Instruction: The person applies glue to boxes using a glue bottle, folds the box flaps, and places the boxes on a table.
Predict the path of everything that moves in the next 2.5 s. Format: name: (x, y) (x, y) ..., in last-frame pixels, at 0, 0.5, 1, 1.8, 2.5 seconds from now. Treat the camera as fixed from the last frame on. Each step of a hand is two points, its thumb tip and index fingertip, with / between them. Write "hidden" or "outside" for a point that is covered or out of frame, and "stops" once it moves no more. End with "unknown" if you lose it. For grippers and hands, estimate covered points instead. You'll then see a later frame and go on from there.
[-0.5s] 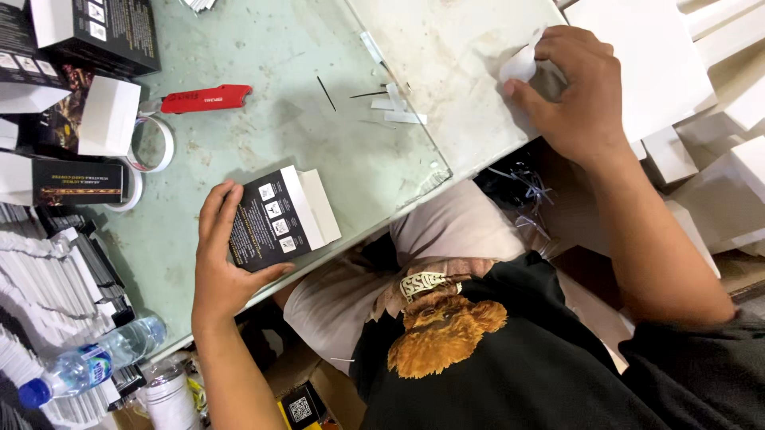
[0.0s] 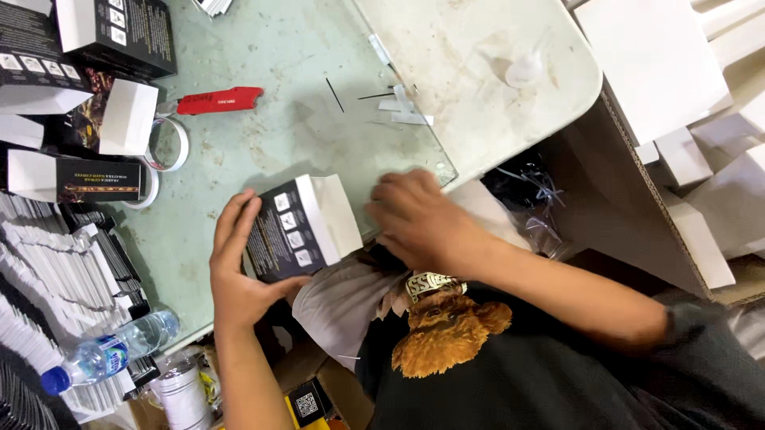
black printed box with white flaps: (296, 227) (294, 225) (291, 219) (279, 217) (270, 209)
left hand: (316, 277)/(258, 198) (320, 269)/(267, 197) (316, 259)/(262, 190) (299, 265)/(255, 183) (277, 247)/(233, 204)
right hand: (377, 234)/(375, 215) (343, 212)/(358, 216) (335, 206)/(347, 208) (359, 265)/(326, 210) (348, 274)/(317, 215)

